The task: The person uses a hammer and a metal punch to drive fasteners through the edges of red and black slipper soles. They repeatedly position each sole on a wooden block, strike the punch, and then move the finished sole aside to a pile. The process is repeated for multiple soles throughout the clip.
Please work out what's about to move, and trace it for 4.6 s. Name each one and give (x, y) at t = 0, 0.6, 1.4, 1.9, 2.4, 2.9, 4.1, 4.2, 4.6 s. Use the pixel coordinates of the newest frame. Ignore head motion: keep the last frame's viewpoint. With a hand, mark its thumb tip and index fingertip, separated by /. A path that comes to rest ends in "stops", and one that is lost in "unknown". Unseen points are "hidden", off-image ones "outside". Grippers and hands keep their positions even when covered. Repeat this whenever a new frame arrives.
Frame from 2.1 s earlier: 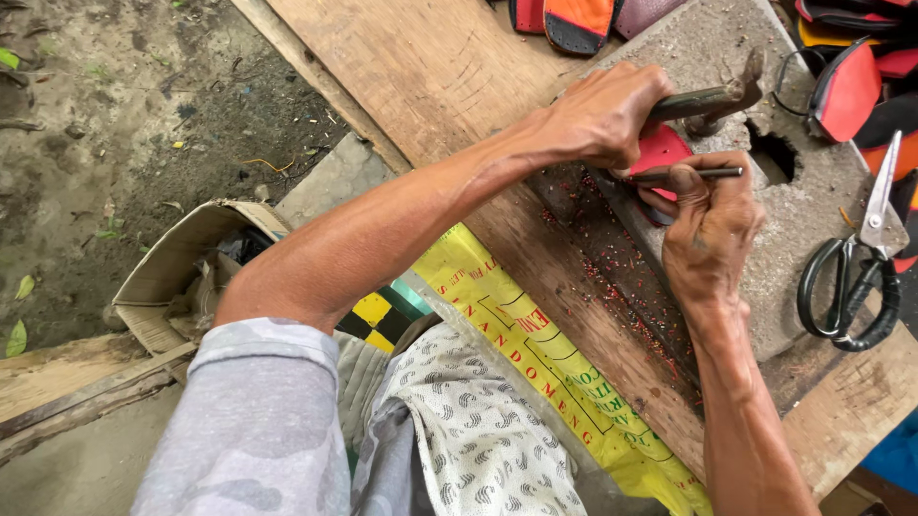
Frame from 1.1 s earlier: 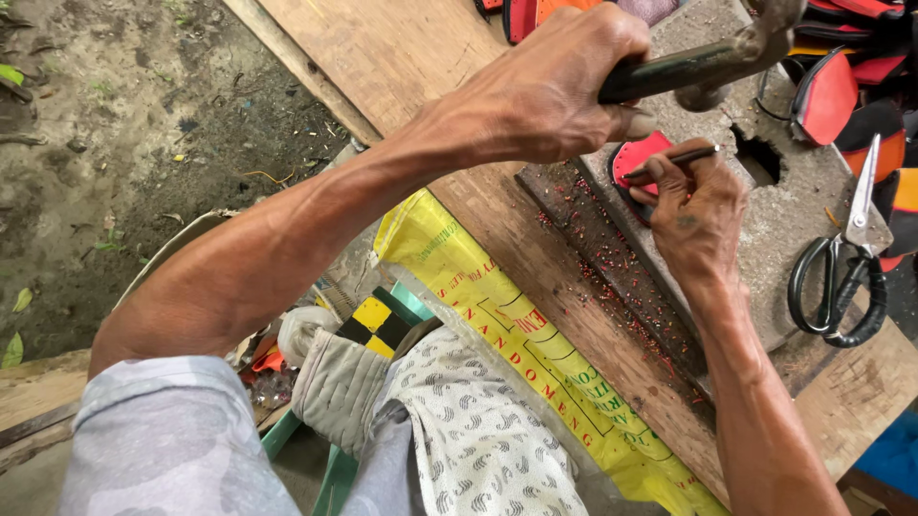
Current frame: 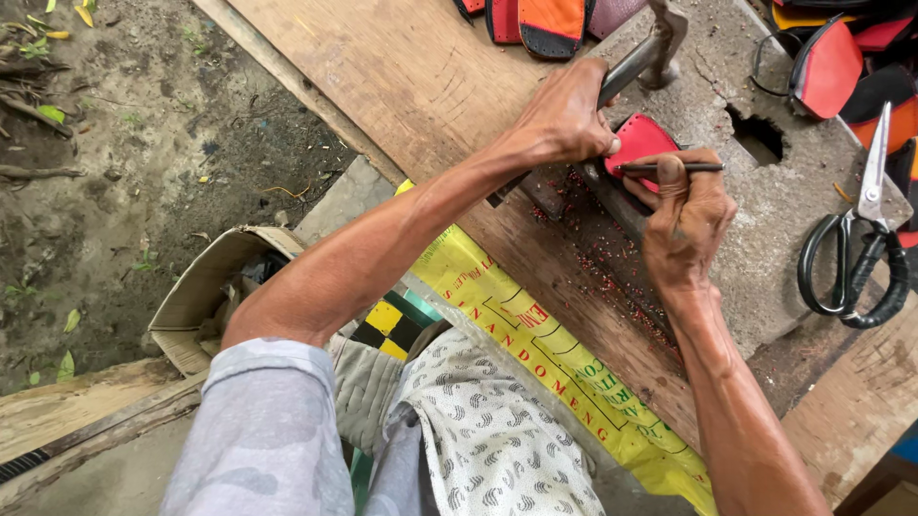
claw hammer: (631, 67) (625, 74) (649, 45) (728, 78) (663, 89) (623, 96) (560, 41) (544, 45) (558, 54)
metal hole punch: (674, 168) (663, 162) (654, 153) (656, 148) (668, 153) (681, 158) (675, 170) (673, 168) (668, 169)
left hand: (610, 138)/(595, 104) (607, 153)/(601, 115) (663, 79)/(662, 45) (700, 119)/(678, 85) (629, 136)/(617, 120) (594, 154)/(580, 128) (582, 83)/(562, 59) (567, 88)/(544, 64) (560, 103)/(546, 66)
right hand: (667, 154)/(655, 163) (651, 152)/(641, 161) (632, 146)/(636, 166) (632, 150)/(637, 167) (634, 162)/(631, 171) (672, 140)/(666, 154) (657, 158)/(649, 169) stops

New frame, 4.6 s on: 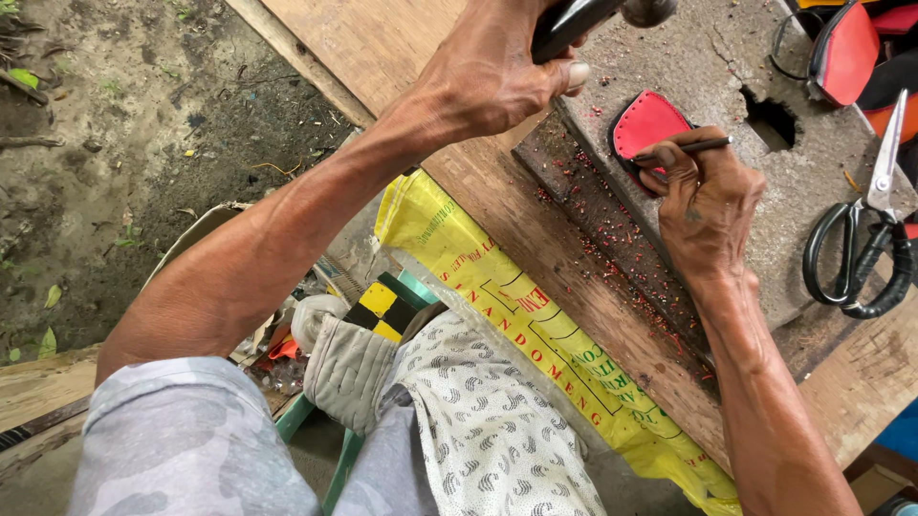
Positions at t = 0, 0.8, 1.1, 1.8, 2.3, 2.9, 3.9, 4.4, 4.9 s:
claw hammer: (577, 20) (730, 36) (684, 88) (630, 149) (620, 118) (666, 44) (836, 43) (703, 94) (613, 106)
metal hole punch: (686, 149) (679, 134) (691, 139) (715, 150) (695, 155) (687, 150) hidden hidden (689, 133)
left hand: (577, 74)/(563, 34) (725, 95)/(706, 66) (715, 111)/(694, 78) (604, 167)/(567, 153) (578, 143)/(565, 139) (646, 83)/(593, 85) (734, 119)/(691, 104) (665, 129)/(626, 139) (588, 128)/(555, 121)
right hand: (669, 138)/(663, 150) (655, 144)/(653, 154) (651, 146)/(652, 165) (686, 139)/(684, 149) (674, 149)/(667, 157) (665, 146)/(662, 155) (662, 156)/(656, 164) (671, 142)/(674, 154) (688, 118)/(676, 127)

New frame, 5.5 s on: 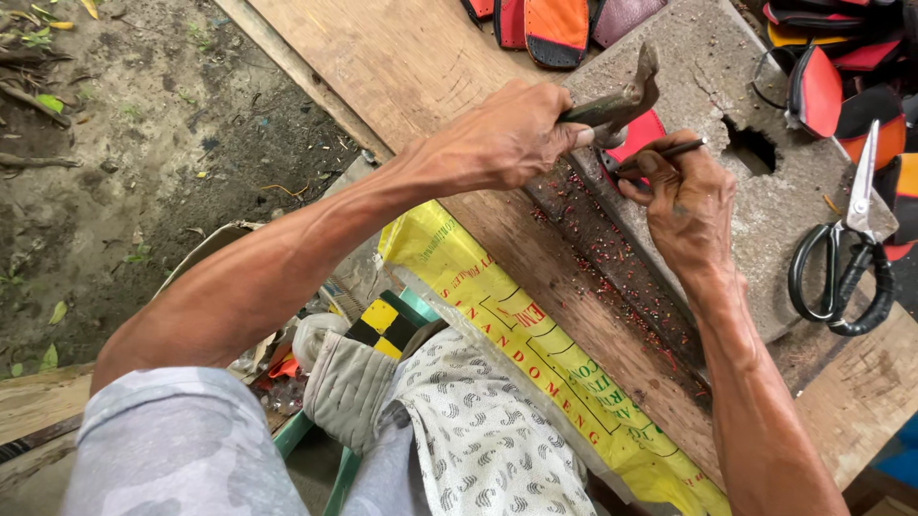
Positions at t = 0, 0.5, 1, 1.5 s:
claw hammer: (605, 109) (689, 64) (675, 125) (664, 89)
left hand: (591, 132)/(555, 139) (653, 105)/(629, 98) (669, 142)/(638, 122) (639, 124)/(600, 118)
right hand: (649, 149)/(641, 158) (637, 154)/(635, 167) (639, 166)/(638, 171) (649, 155)/(647, 162)

